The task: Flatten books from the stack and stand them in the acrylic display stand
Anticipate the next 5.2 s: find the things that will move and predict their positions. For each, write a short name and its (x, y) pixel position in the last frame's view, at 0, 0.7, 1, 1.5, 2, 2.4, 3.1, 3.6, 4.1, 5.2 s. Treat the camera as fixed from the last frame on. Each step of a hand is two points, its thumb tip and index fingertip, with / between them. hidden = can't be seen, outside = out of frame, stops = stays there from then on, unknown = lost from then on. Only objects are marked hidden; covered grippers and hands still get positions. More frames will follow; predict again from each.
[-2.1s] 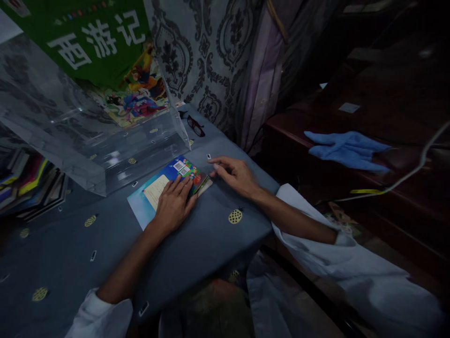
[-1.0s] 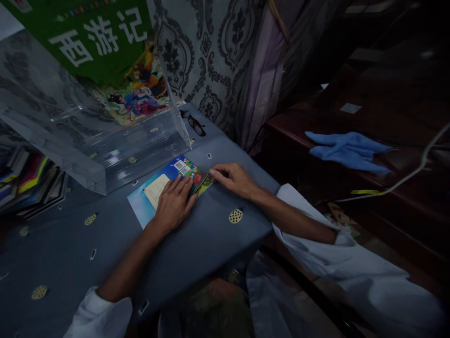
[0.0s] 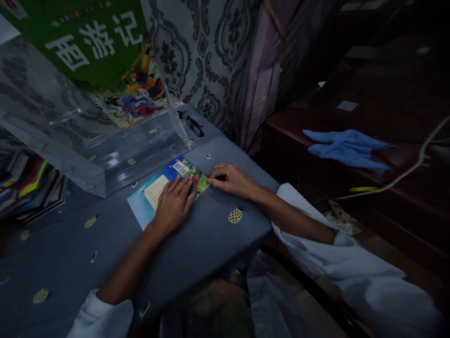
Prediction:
blue picture book with a carp on the cover: (169, 191) (169, 191) (166, 197) (170, 211) (169, 205) stops
left hand: (193, 193)/(193, 181) (198, 198)/(200, 182) (177, 189)/(175, 176) (159, 199)/(152, 198) (161, 186)/(166, 177) (174, 176)/(175, 166) (176, 170)/(178, 161) (177, 172)/(180, 163) (195, 226)/(191, 198) (200, 222)/(198, 207)
right hand: (208, 179)/(211, 186) (209, 188)/(205, 187) (208, 196)/(207, 187) (193, 178)/(194, 178) (180, 167)/(174, 165) (182, 168)/(174, 164) (185, 169)/(176, 165) (188, 182)/(178, 178) (188, 182)/(178, 177) (208, 215)/(192, 210)

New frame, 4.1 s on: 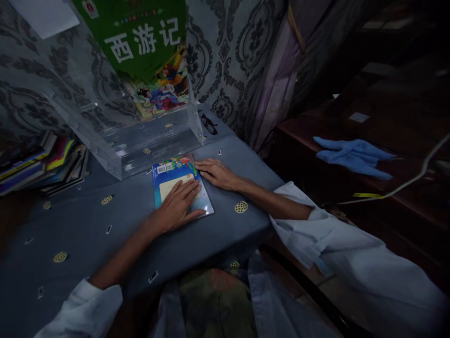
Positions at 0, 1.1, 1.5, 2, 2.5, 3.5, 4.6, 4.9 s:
left hand: (205, 212)/(202, 187) (210, 209)/(208, 196) (206, 207)/(208, 196) (208, 210)/(207, 196) (204, 201)/(205, 188) (184, 164)/(189, 156) (157, 177)/(160, 169) (157, 180)/(160, 169)
right hand: (200, 174)/(190, 168) (218, 203)/(204, 197) (218, 202)/(205, 198) (218, 206)/(211, 209) (220, 215)/(206, 212) (222, 214)/(207, 211) (187, 165)/(182, 156) (186, 165)/(182, 157)

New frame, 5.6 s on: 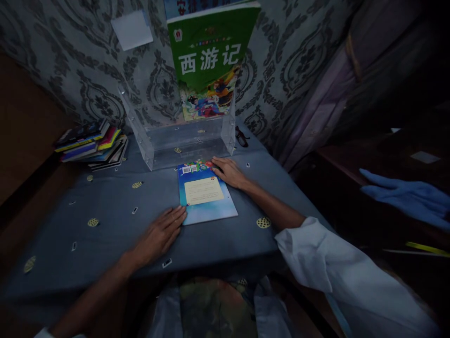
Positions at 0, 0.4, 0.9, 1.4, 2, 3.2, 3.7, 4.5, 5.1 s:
left hand: (179, 229)/(190, 212) (192, 236)/(207, 219) (235, 229)/(247, 216) (220, 182)/(225, 177) (213, 167)/(221, 161) (211, 166)/(216, 158) (211, 166)/(216, 158) (207, 166)/(213, 155) (184, 176)/(186, 166)
right hand: (212, 168)/(208, 161) (212, 168)/(209, 160) (212, 168)/(208, 160) (216, 158)/(210, 154) (220, 157)/(214, 154) (221, 176)/(212, 173) (238, 214)/(226, 204) (212, 168)/(204, 165) (212, 169)/(205, 163)

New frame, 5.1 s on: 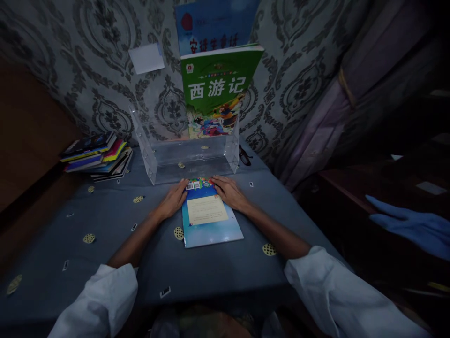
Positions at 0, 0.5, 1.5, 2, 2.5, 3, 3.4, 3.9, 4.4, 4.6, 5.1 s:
blue picture book with a carp on the cover: (210, 211) (210, 211) (210, 211) (208, 211) (211, 226) (216, 268) (215, 268) (213, 252) (205, 184) (207, 176) (207, 176)
left hand: (186, 192)/(189, 182) (189, 235)/(193, 212) (202, 236)/(205, 217) (196, 201)/(195, 187) (197, 214)/(197, 196) (199, 249)/(200, 224) (199, 249)/(200, 224) (187, 234)/(195, 219) (185, 205)/(188, 193) (188, 192)/(190, 184) (188, 193)/(184, 180)
right hand: (214, 187)/(208, 180) (215, 187)/(208, 180) (215, 219)/(211, 203) (211, 195)/(209, 181) (215, 201)/(212, 188) (241, 277)/(226, 226) (250, 297)/(227, 237) (231, 246)/(221, 223) (225, 203)/(219, 198) (227, 194)/(221, 191) (226, 195)/(218, 192)

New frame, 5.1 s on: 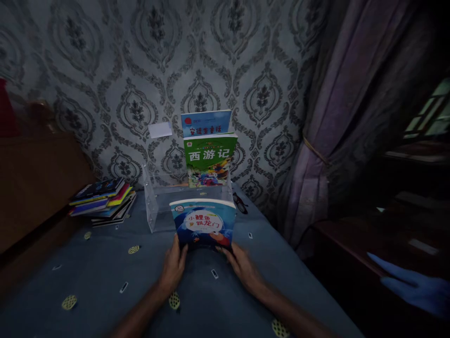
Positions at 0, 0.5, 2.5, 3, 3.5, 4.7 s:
blue picture book with a carp on the cover: (203, 224) (203, 226) (208, 126) (208, 140) (211, 149) (207, 159)
left hand: (185, 243)/(181, 228) (185, 244)/(182, 229) (189, 154)/(189, 147) (190, 162)/(190, 156) (191, 169)/(188, 165) (189, 168)/(186, 168)

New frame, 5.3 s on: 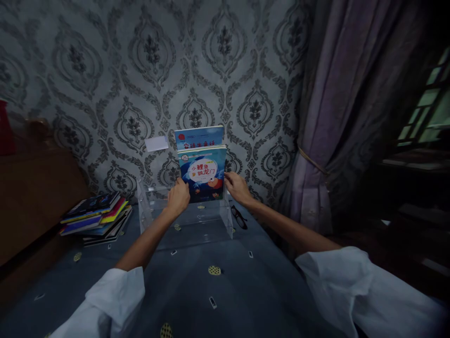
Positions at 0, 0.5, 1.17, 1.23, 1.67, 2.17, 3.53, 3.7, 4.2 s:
left hand: (186, 184)/(183, 184) (186, 182)/(182, 180) (154, 222)/(155, 209) (142, 223)/(144, 212) (102, 210)/(101, 207) (114, 205)/(114, 201) (101, 208)/(102, 205) stops
right hand: (224, 179)/(218, 176) (224, 180)/(219, 172) (216, 234)/(210, 227) (210, 245)/(204, 239) (189, 279)/(185, 281) (191, 278)/(187, 279) (188, 279)/(185, 282) stops

